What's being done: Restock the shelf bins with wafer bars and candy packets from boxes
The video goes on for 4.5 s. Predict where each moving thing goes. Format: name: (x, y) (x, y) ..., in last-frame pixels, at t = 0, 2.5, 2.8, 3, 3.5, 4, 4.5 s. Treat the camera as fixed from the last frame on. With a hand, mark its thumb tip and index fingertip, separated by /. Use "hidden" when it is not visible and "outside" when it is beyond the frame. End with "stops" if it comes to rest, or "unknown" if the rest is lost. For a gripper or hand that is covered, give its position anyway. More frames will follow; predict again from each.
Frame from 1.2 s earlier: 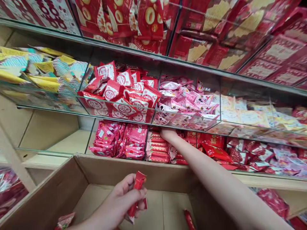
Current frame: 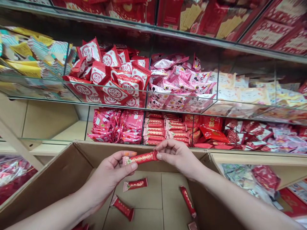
red wafer bar: (136, 185) (133, 184) (132, 195) (128, 185) (136, 151) (138, 147) (142, 148)
right hand: (155, 158)/(157, 152) (140, 194)/(134, 189) (145, 195)/(139, 192) (143, 179)/(138, 180) (147, 145)/(150, 146) (149, 137)/(153, 141) (151, 147)/(148, 143)

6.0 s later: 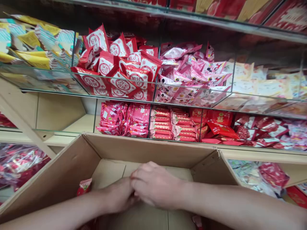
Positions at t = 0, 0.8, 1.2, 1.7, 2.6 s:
red wafer bar: (134, 189) (137, 158) (144, 144) (143, 144) (147, 142)
left hand: (140, 192)/(146, 190) (144, 163)/(145, 156) (137, 145)/(138, 142) (135, 144)/(135, 138) (136, 141)/(134, 133)
right hand: (135, 193)/(135, 187) (147, 153)/(146, 153) (158, 136)/(157, 142) (156, 142)/(157, 141) (157, 142)/(156, 136)

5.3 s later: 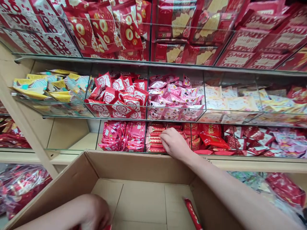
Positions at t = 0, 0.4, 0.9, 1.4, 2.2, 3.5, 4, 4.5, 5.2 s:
red wafer bar: hidden (135, 172) (138, 161) (140, 159) hidden hidden hidden hidden hidden
red wafer bar: hidden (118, 208) (118, 208) (118, 208) (118, 208) hidden (123, 210) (130, 191) (140, 162)
right hand: (162, 139)/(160, 140) (135, 185)/(133, 172) (146, 158)/(144, 159) (146, 157)/(147, 158) (181, 129)/(179, 130) (172, 131)/(170, 129) (159, 132)/(153, 131) (139, 209)/(142, 209) (149, 162)/(152, 159)

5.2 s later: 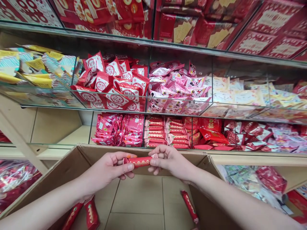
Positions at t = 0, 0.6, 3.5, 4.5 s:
red wafer bar: (140, 162) (138, 174) hidden hidden
red wafer bar: (91, 213) (91, 213) hidden (140, 167)
left hand: (136, 164)/(139, 160) (146, 177)/(149, 167) unknown
right hand: (149, 161)/(152, 156) (143, 171)/(143, 160) (159, 117)/(159, 114) (156, 155)/(152, 158)

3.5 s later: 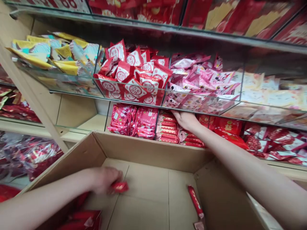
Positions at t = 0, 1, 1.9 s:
right hand: (173, 112)/(173, 109) (171, 149)/(166, 152) (168, 160)/(169, 150)

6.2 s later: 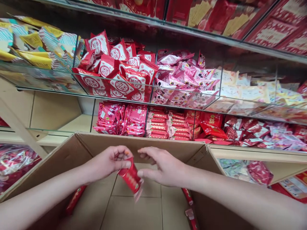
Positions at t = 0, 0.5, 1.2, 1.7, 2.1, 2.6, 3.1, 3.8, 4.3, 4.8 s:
red wafer bar: (130, 180) (139, 176) (136, 158) (139, 153) (141, 151) (143, 165) (139, 162) (178, 120) (178, 121) hidden
red wafer bar: (134, 172) (137, 165) (155, 151) (161, 147) (167, 149) (168, 146) (153, 161) (160, 150) (163, 144) (146, 160)
left hand: (134, 165)/(131, 163) (139, 159)/(139, 159) (135, 157)/(133, 150) (128, 151)/(130, 147) (132, 151)/(128, 146) (140, 163)/(140, 155) (144, 161)/(141, 157) (147, 177)/(143, 177) (146, 175)/(145, 157) (142, 162)/(144, 156)
right hand: (140, 174)/(138, 151) (144, 188)/(139, 173) (146, 164)/(151, 159) (151, 152)/(153, 152) (156, 154)/(155, 154) (154, 156)/(156, 154) (142, 176)/(149, 167) (186, 123)/(184, 121) (173, 141)/(169, 138) (152, 166)/(151, 170)

